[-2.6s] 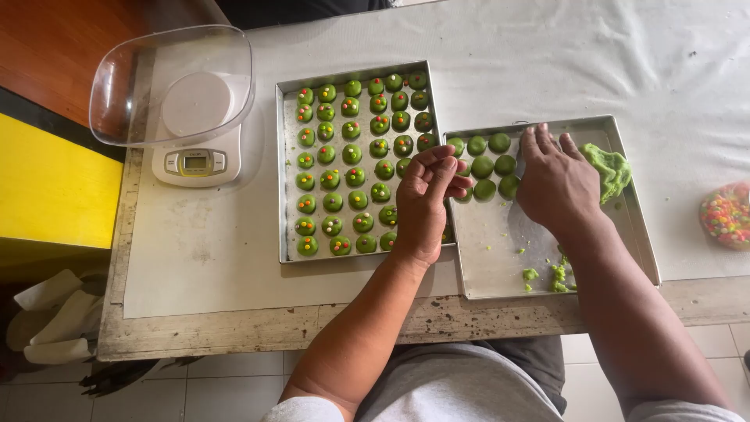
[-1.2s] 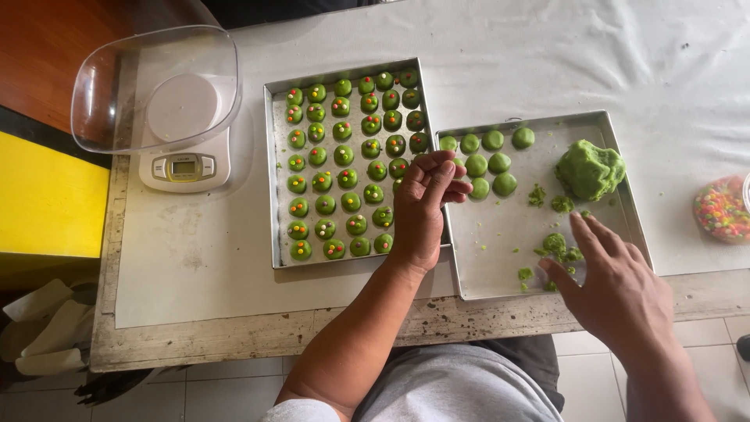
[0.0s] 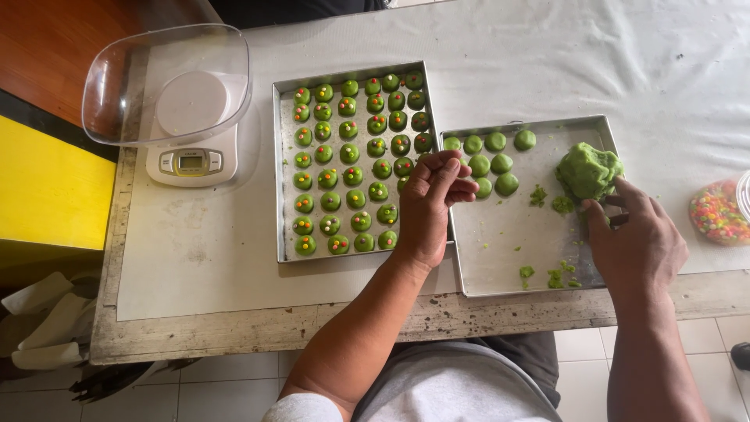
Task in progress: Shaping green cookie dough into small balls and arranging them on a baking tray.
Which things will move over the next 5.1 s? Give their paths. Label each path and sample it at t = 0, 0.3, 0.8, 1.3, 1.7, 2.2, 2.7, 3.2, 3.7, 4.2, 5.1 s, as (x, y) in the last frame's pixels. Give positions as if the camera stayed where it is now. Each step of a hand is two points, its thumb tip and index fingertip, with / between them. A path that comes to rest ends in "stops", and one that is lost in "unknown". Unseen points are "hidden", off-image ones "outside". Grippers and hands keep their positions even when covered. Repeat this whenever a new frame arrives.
small piece of green dough: (585, 218) (585, 218) (585, 218) (585, 218) (610, 211) (616, 213) (582, 219) (553, 224) (561, 221) (554, 200) hidden
left hand: (455, 165)/(461, 157) (462, 168)/(469, 160) (465, 171)/(471, 163) (465, 171)/(471, 164) (466, 171)/(471, 163) (482, 181)/(486, 174) (496, 192)/(500, 184) (490, 186)/(495, 179) (487, 184)/(492, 178) (473, 176)/(486, 168) (447, 199)/(476, 150)
right hand: (591, 205)/(614, 183) (589, 200)/(609, 186) (592, 187)/(610, 173) (612, 199)/(609, 190) (598, 211)/(604, 208) (588, 232)/(588, 211) (557, 238)/(561, 209) (555, 249)/(537, 218) (551, 252)/(544, 235) (542, 243)/(533, 228) (443, 232)/(421, 171)

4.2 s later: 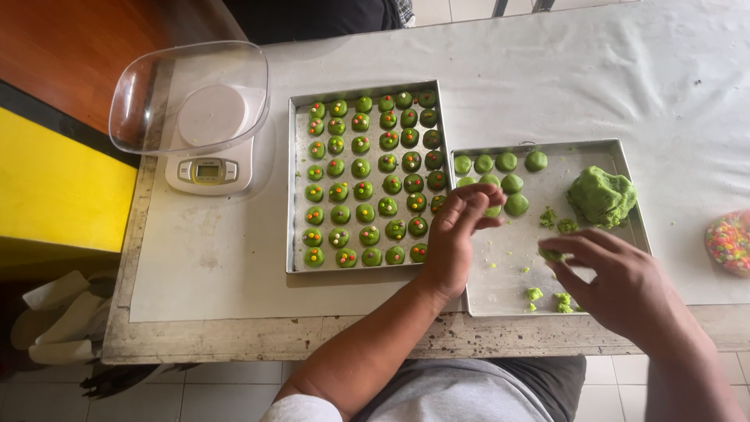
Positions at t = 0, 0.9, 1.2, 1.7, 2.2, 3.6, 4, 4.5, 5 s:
small piece of green dough: (551, 253) hidden hidden (478, 216) hidden (469, 222) (475, 221) hidden hidden
left hand: (481, 199)/(495, 191) (454, 221)/(485, 173) (398, 244)/(405, 199) (457, 181)/(491, 181) (481, 191)/(522, 174) (393, 181)/(453, 144) (405, 180)/(471, 146) (411, 182)/(480, 150) (438, 186)/(513, 166)
right hand: (549, 267)/(540, 252) (449, 256)/(429, 195) (454, 263)/(411, 205) (489, 245)/(469, 193) (488, 258)/(463, 208) (501, 263)/(469, 226) (503, 262)/(472, 221) (496, 288)/(458, 255) (494, 276)/(457, 238)

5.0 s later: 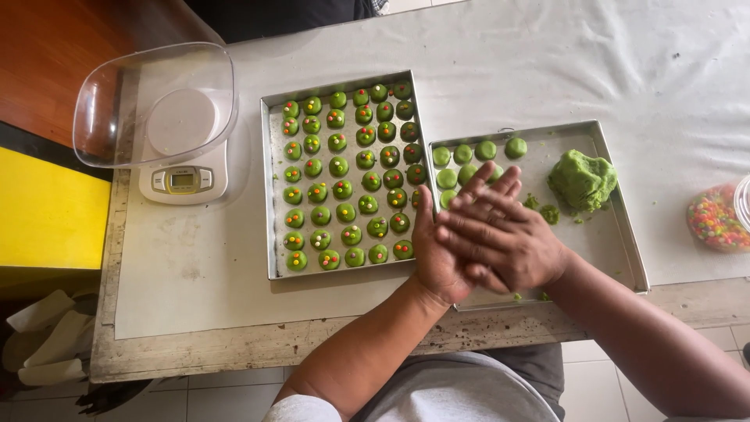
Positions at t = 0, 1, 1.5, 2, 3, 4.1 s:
left hand: (413, 182)/(487, 157) (379, 183)/(443, 141) (388, 177)/(452, 145) (375, 184)/(436, 141) (379, 184)/(444, 149) (380, 179)/(447, 140)
right hand: (471, 272)/(432, 235) (477, 275)/(435, 248) (461, 269)/(427, 242) (453, 263)/(416, 233) (452, 290)/(413, 265) (451, 287)/(408, 257)

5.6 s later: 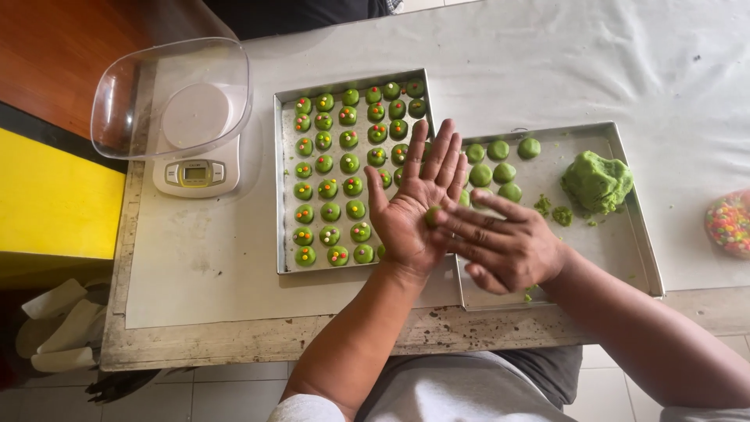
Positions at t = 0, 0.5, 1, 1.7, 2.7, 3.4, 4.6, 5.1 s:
small piece of green dough: (434, 217) (443, 216) (451, 216) hidden hidden hidden hidden hidden
left hand: (362, 166)/(426, 121) (399, 171)/(480, 140) (383, 176)/(458, 134) (394, 186)/(466, 144) (372, 175)/(431, 127) (361, 185)/(421, 134) (365, 165)/(419, 123) (364, 181)/(427, 136)
right hand: (469, 272)/(428, 239) (459, 263)/(423, 219) (476, 240)/(442, 199) (459, 256)/(425, 225) (454, 269)/(418, 244) (458, 244)/(424, 206) (450, 280)/(419, 240) (450, 279)/(415, 239)

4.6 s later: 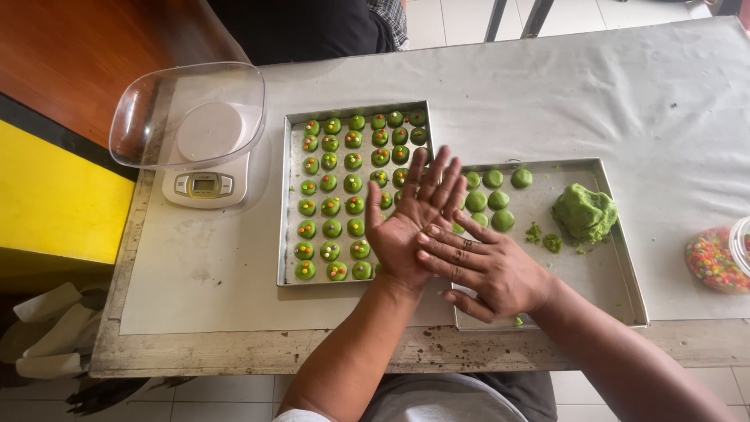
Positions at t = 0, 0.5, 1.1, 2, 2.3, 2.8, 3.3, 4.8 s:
small piece of green dough: hidden hidden hidden hidden (410, 237) (417, 228) (424, 218) (418, 232)
left hand: (368, 185)/(420, 149) (366, 200)/(427, 162) (342, 200)/(398, 154) (359, 194)/(413, 156) (350, 193)/(400, 152) (379, 194)/(442, 158) (350, 196)/(403, 146) (352, 200)/(405, 152)
right hand: (444, 297)/(416, 258) (444, 296)/(412, 256) (435, 268)/(411, 231) (429, 309)/(394, 268) (436, 295)/(407, 263) (431, 277)/(399, 235) (449, 251)/(422, 215) (442, 267)/(417, 218)

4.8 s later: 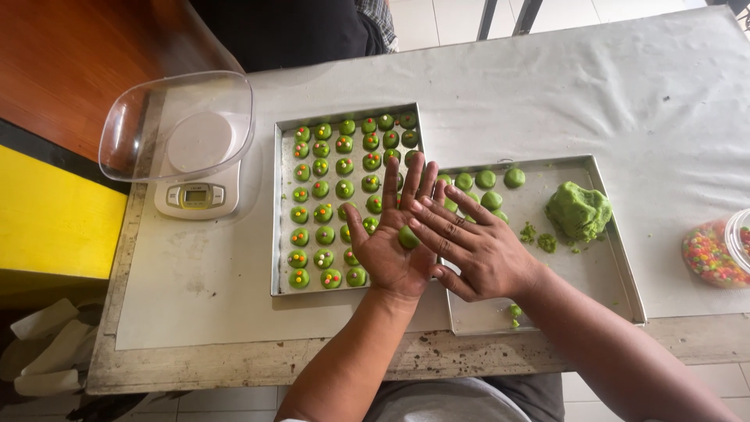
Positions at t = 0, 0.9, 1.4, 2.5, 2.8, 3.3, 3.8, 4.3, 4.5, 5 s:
small piece of green dough: (408, 237) (407, 238) (407, 241) (396, 238) (406, 238) (421, 242) (430, 254) (521, 192) (532, 177) (517, 193)
left hand: (342, 206)/(393, 156) (340, 206)/(393, 154) (343, 207)/(399, 156) (339, 205)/(389, 157) (345, 203)/(395, 156) (364, 194)/(415, 158) (378, 194)/(423, 165) (374, 239)/(404, 228) (383, 247)/(407, 240) (400, 254)/(417, 249)
right hand: (432, 272)/(405, 223) (439, 290)/(410, 250) (432, 288)/(402, 242) (424, 284)/(391, 240) (429, 284)/(403, 235) (431, 253)/(420, 228) (422, 266)/(426, 244) (518, 200)/(522, 185) (528, 180)/(532, 171) (510, 201)/(521, 195)

